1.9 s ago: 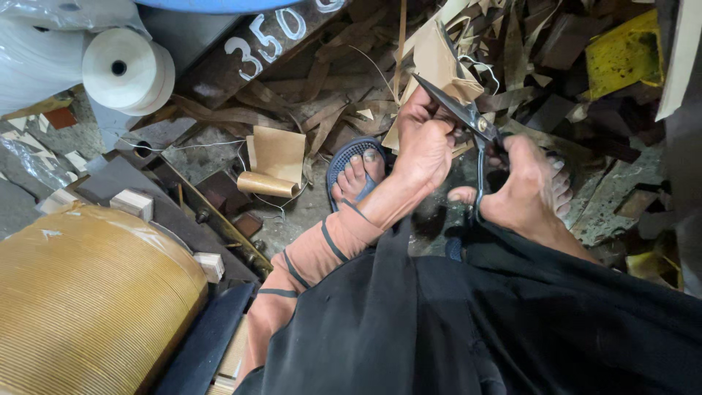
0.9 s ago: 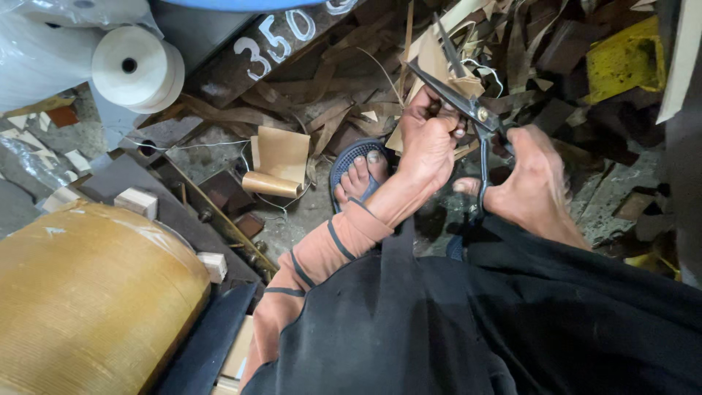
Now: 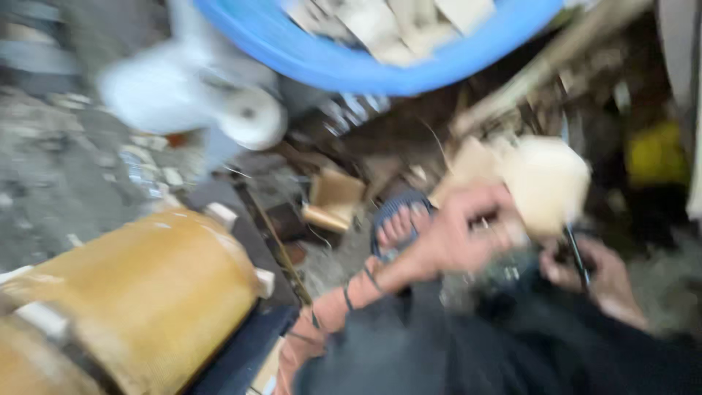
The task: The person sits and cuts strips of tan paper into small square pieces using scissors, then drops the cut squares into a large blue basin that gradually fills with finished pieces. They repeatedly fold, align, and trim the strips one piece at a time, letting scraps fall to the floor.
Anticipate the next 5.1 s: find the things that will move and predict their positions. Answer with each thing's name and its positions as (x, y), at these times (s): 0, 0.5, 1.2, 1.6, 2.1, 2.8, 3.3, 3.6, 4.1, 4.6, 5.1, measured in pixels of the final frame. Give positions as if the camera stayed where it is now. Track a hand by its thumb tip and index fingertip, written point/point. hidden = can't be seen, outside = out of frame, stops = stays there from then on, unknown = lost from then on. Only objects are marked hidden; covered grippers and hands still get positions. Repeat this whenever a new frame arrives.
large black-handled scissors: (571, 228) (567, 232) (567, 206) (575, 200) (572, 192) (556, 187) stops
stack of tan paper strips: (469, 170) (469, 170) (481, 176) (486, 175) (487, 184) (490, 199) (517, 210) (524, 203) (520, 195) (509, 203) (507, 200)
left hand: (517, 233)/(515, 216) (476, 171)/(475, 149) (460, 208)/(458, 177) (466, 208)/(466, 169) (470, 196)/(461, 186) (478, 202)/(480, 187) (507, 207)/(513, 175) (492, 215)/(495, 184) (498, 198)/(495, 176) (493, 194)/(490, 184) (495, 201)/(485, 180)
right hand: (545, 269)/(548, 251) (540, 284)/(556, 272) (542, 263)/(575, 249) (547, 257)/(578, 249) (554, 255)/(587, 230) (533, 269)/(525, 241) (507, 213)/(540, 179) (521, 197)/(555, 180) (513, 194)/(556, 175) (510, 209)/(533, 173) (524, 201)/(547, 174)

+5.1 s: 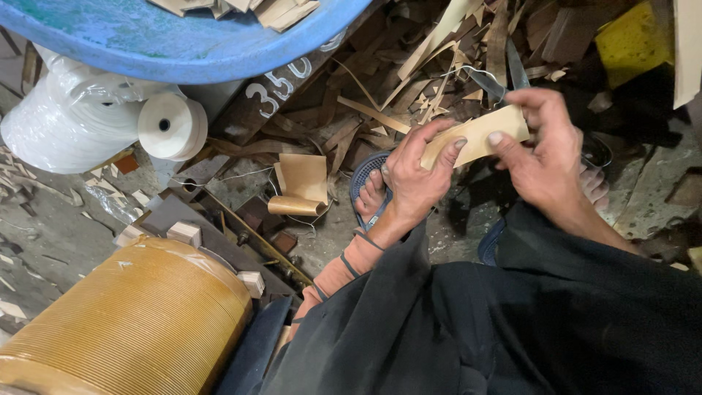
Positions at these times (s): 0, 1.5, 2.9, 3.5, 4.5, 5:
stack of tan paper strips: (476, 137) (486, 165) (480, 146) (496, 139) (493, 144) (478, 145)
left hand: (463, 142)/(449, 121) (466, 176)/(481, 156) (468, 140)/(466, 130) (480, 168)/(478, 109) (479, 145)/(484, 132) (473, 143)/(472, 139)
right hand: (498, 132)/(517, 95) (503, 138)/(499, 120) (499, 144)/(490, 121) (511, 142)/(501, 110) (513, 135)/(515, 125) (513, 149)/(520, 128)

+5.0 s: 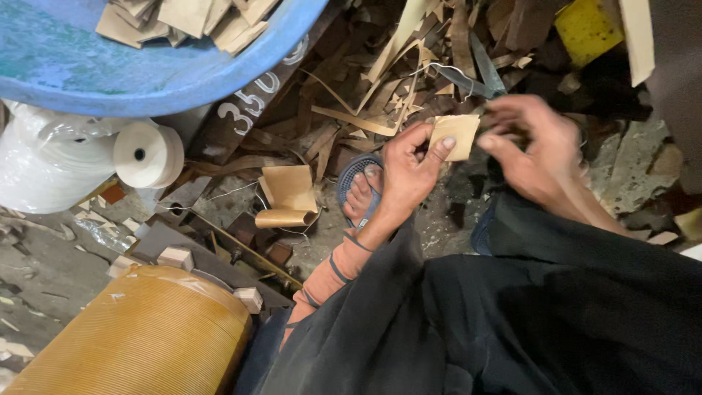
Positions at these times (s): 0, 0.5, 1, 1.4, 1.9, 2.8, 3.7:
large black-handled scissors: (498, 97) (514, 100) (537, 127) (509, 160) (512, 138) (474, 136) (490, 140)
stack of tan paper strips: (455, 137) (439, 114) (433, 111) (434, 108) (438, 101) (435, 113) (449, 129)
left hand: (449, 136)/(449, 132) (437, 115)/(443, 101) (436, 109)/(437, 97) (435, 104)/(437, 87) (443, 96)/(443, 89) (450, 108)/(449, 99) (457, 137)/(446, 119)
right hand: (490, 137)/(494, 116) (536, 142)/(549, 119) (576, 178)/(553, 173) (563, 200)/(547, 182) (519, 202)/(524, 169) (489, 210)/(491, 165) (519, 205)/(509, 172)

